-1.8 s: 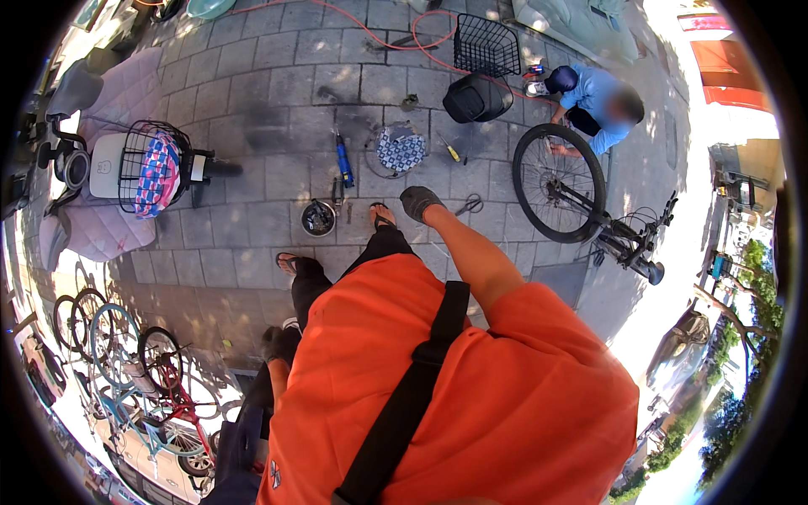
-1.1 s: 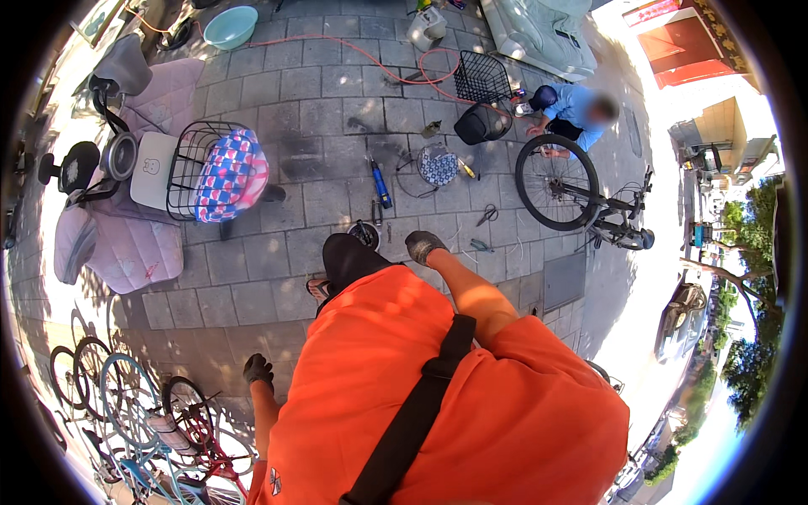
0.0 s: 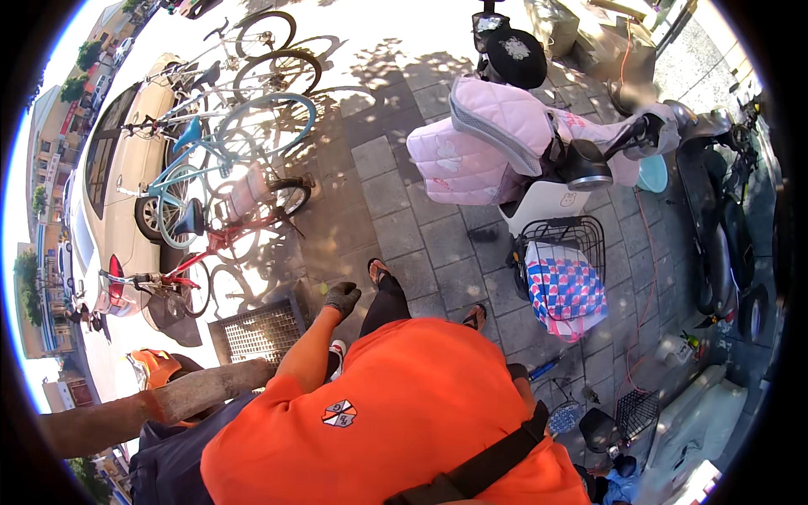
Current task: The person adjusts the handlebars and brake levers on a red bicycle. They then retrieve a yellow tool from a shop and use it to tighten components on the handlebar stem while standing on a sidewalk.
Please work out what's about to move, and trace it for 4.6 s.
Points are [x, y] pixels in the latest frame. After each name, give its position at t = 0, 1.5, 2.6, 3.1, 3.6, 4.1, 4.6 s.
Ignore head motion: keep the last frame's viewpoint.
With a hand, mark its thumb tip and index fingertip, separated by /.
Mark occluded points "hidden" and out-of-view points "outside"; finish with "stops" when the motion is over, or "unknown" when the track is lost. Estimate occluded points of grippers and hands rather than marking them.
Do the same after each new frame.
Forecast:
left hand: [358, 291]/[353, 286] [315, 123]/[314, 131] outside outside outside outside outside
right hand: [498, 372]/[504, 372] [413, 36]/[413, 41] outside outside outside outside outside

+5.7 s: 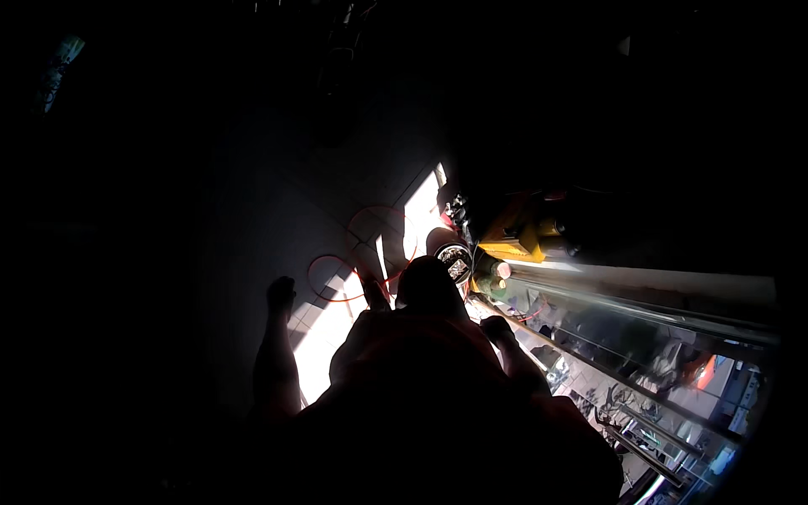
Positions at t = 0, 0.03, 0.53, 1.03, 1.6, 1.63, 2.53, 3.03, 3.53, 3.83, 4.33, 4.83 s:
syringe with yellow handles: hidden hidden hidden hidden [687, 19] [687, 19] [702, 47] outside [535, 32] [476, 55] [392, 187] [358, 418]
left hand: [298, 281]/[296, 280] [293, 263]/[291, 260] [348, 129]/[350, 126] [483, 29]/[482, 30] [600, 3]/[600, 4] [608, 1]/[609, 2] [697, 41]/[701, 46] outside/[643, 5] [538, 35]/[540, 51] [483, 65]/[476, 83] [430, 181]/[416, 218] [387, 393]/[382, 399]
right hand: [480, 330]/[482, 330] [477, 327]/[478, 327] [471, 194]/[469, 193] [517, 100]/[514, 99] [576, 45]/[569, 45] [579, 43]/[571, 43] [587, 50]/[583, 48] [580, 38]/[580, 43] [526, 17]/[522, 29] [482, 54]/[472, 71] [397, 188]/[393, 202] [363, 386]/[362, 396]

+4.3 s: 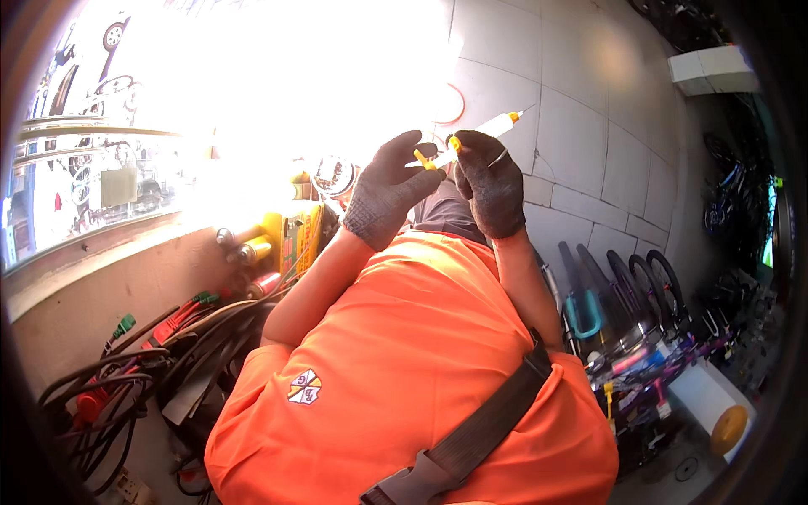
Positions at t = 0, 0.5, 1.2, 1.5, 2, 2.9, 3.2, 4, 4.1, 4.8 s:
syringe with yellow handles: [473, 136] outside outside outside outside outside outside [132, 30] [128, 37] [96, 95]
left hand: [434, 177]/[421, 140] outside outside outside outside outside [150, 4]/[155, 3] [128, 73]/[132, 70] [128, 87]/[132, 85] [149, 133]/[153, 129]
right hand: [460, 155]/[454, 143] outside outside outside outside outside outside [134, 33]/[130, 35] [130, 41]/[126, 43] [98, 97]/[95, 98]

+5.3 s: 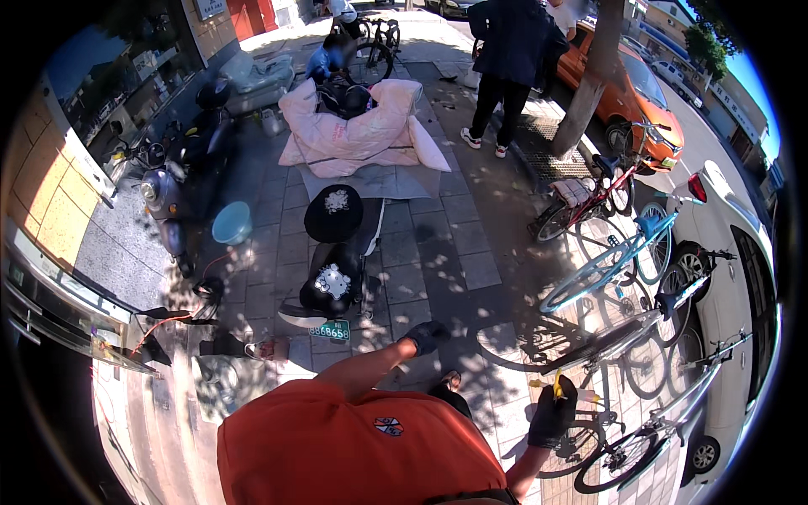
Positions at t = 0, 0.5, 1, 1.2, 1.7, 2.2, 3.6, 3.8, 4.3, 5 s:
syringe with yellow handles: [562, 389] [565, 196] [527, 119] [507, 99] [468, 71] [455, 51] [431, 30] [429, 28] [431, 23] [456, 30]
left hand: [444, 339]/[441, 334] [385, 305]/[385, 312] [457, 157]/[454, 160] [447, 148]/[444, 155] [434, 129]/[433, 137] [422, 96]/[419, 101] [394, 109]/[395, 116] [393, 114]/[393, 121] [387, 103]/[384, 111] [409, 73]/[406, 80]
right hand: [548, 392]/[560, 379] [559, 201]/[562, 189] [522, 125]/[522, 117] [502, 105]/[500, 99] [468, 74]/[465, 71] [454, 54]/[453, 52] [430, 30]/[430, 30] [429, 27]/[429, 27] [430, 23]/[430, 24] [457, 29]/[456, 29]

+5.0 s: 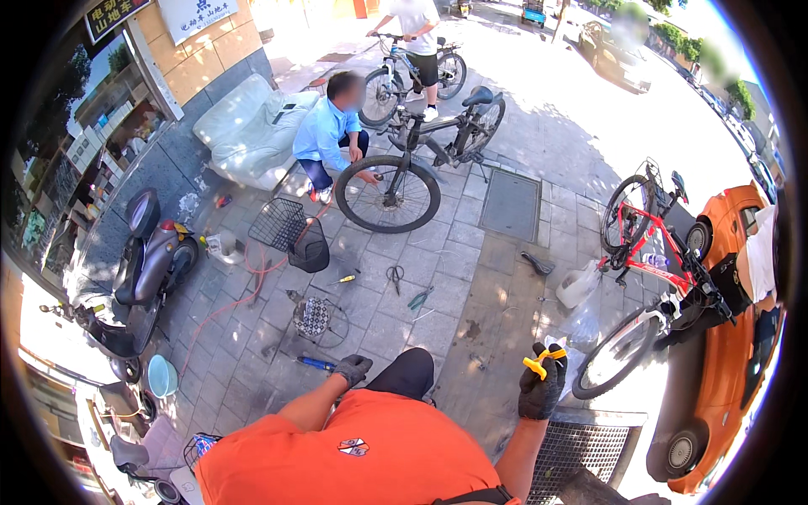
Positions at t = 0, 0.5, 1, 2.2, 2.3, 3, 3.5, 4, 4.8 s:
syringe with yellow handles: [548, 356] [591, 309] [623, 280] [686, 333] [691, 337] [702, 359] [703, 359] [704, 334] [710, 319]
red mountain bicycle: [650, 259] [650, 259] [650, 259] [650, 259] [650, 259] [650, 259] [650, 259] [650, 259] [663, 281]
left hand: [371, 363]/[367, 365] [398, 340]/[389, 350] [467, 264]/[461, 270] [525, 291]/[515, 290] [528, 292]/[517, 291] [568, 283]/[560, 283] [582, 301]/[574, 301] [665, 221]/[662, 214] [673, 255]/[668, 254]
right hand: [551, 358]/[554, 347] [601, 309]/[598, 301] [630, 283]/[630, 276] [684, 336]/[686, 337] [691, 340]/[691, 342] [704, 356]/[701, 367] [704, 364]/[703, 363] [706, 338]/[705, 337] [713, 316]/[711, 327]

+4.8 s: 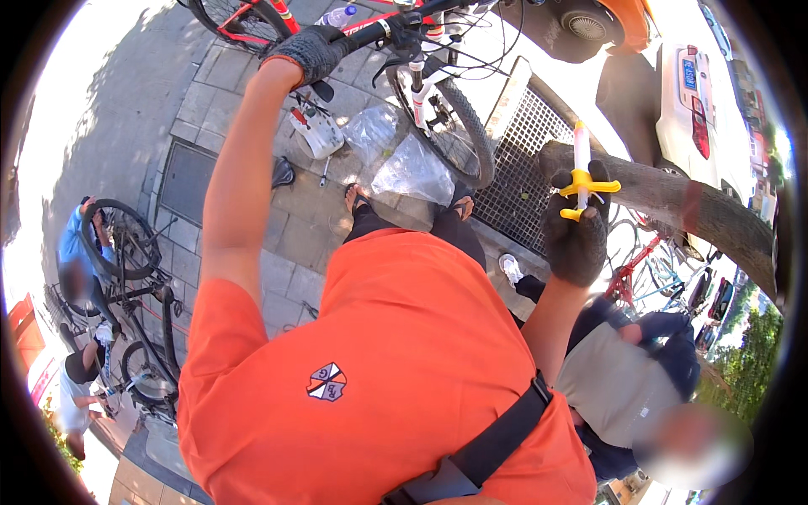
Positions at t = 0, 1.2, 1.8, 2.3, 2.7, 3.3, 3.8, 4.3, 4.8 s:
syringe with yellow handles: [581, 173] [599, 39] outside outside outside [485, 49] [465, 55] [443, 70] [443, 74]
red mountain bicycle: [379, 32] [394, 17] [397, 12] outside outside outside outside outside outside
left hand: [351, 44]/[341, 44] [398, 89]/[355, 65] [410, 93]/[362, 62] [402, 88]/[378, 75] [419, 86]/[379, 54] [512, 65]/[475, 52] [467, 58]/[446, 51] [449, 68]/[426, 66] [451, 71]/[432, 69]
right hand: [592, 212]/[590, 163] [633, 81]/[596, 40] [586, 31]/outside [573, 19]/outside [572, 29]/outside [552, 81]/[514, 64] [533, 12]/outside outside [450, 3]/[437, 7]

